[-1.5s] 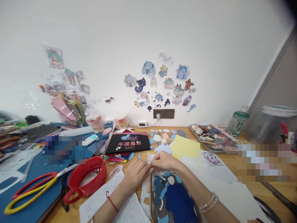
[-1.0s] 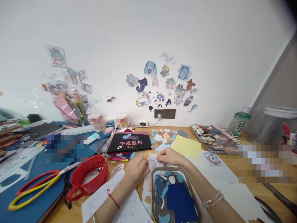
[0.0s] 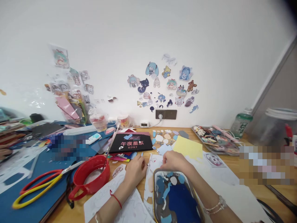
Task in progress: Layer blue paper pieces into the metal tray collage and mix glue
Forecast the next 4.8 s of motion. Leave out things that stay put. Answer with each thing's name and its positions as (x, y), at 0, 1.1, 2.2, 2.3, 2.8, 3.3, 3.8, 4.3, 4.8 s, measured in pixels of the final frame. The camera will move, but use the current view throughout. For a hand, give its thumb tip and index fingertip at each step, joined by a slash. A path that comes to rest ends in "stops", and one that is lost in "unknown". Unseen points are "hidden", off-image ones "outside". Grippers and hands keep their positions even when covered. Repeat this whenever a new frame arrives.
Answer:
left hand: (143, 163)/(144, 165) (139, 161)/(141, 162) (146, 159)/(149, 157) (146, 160)/(149, 158) (148, 162)/(150, 161) (148, 162)/(150, 162) stops
right hand: (163, 168)/(165, 167) (141, 144)/(142, 141) (150, 156)/(150, 161) (149, 156)/(150, 162) (149, 158)/(152, 164) (151, 160)/(152, 165) (152, 161)/(154, 166) (156, 158)/(158, 162) (153, 160)/(152, 164)

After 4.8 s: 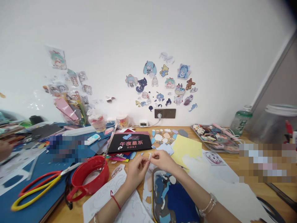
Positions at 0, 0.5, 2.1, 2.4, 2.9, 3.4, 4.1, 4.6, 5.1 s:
light blue paper cutout: (127, 137) (127, 137) (127, 137) (127, 137) (127, 137) (129, 138) (139, 152) (139, 156) (132, 153)
left hand: (148, 161)/(148, 164) (147, 159)/(147, 163) (141, 154)/(140, 157) (140, 154)/(140, 157) (136, 156)/(139, 158) (139, 154)/(140, 160) (132, 152)/(138, 156) (137, 151)/(140, 159) (130, 148)/(131, 154)

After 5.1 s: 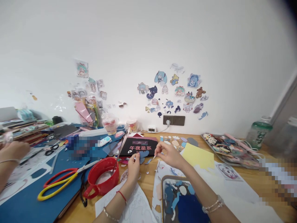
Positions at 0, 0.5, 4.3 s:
light blue paper cutout: (142, 158) (148, 157) (142, 163)
left hand: (140, 153)/(140, 159) (145, 155)/(145, 161) (153, 162)/(146, 171)
right hand: (158, 153)/(158, 153) (153, 159)/(152, 157) outside

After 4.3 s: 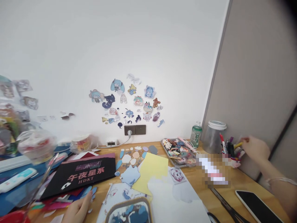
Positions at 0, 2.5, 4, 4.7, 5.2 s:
yellow tweezers: (239, 145) hidden outside outside (147, 206)
left hand: (97, 192)/(87, 208) (107, 213)/(108, 222) (111, 205)/(113, 212) (111, 206)/(114, 211) (112, 205)/(114, 210)
right hand: (244, 137)/(241, 139) outside (136, 221)/(126, 219) (136, 219)/(126, 217) (154, 206)/(146, 205)

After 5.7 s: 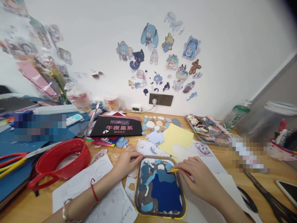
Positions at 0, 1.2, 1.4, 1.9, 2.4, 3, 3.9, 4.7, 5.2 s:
yellow tweezers: (174, 170) (158, 162) (159, 162) (161, 166) (161, 164) (156, 185) (163, 180) (171, 166) (170, 165)
right hand: (182, 169)/(174, 170) (165, 164)/(159, 160) (165, 164)/(159, 159) (167, 167)/(161, 167) (168, 165)/(162, 162) (167, 183)/(157, 183) (175, 180)/(164, 177) (179, 166)/(172, 166) (178, 167)/(171, 165)

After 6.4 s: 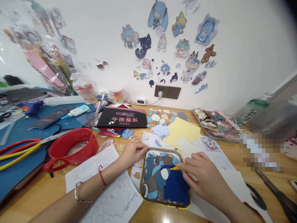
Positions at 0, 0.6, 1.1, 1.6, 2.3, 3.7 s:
yellow tweezers: (175, 168) (179, 167) (186, 185) (182, 168) (169, 164) (178, 158)
white oval paper piece: (165, 173) (157, 174) stops
right hand: (183, 167)/(176, 170) (190, 166)/(181, 165) (196, 180)/(186, 186) (191, 168)/(183, 167) (178, 164)/(171, 162) (185, 160)/(179, 158)

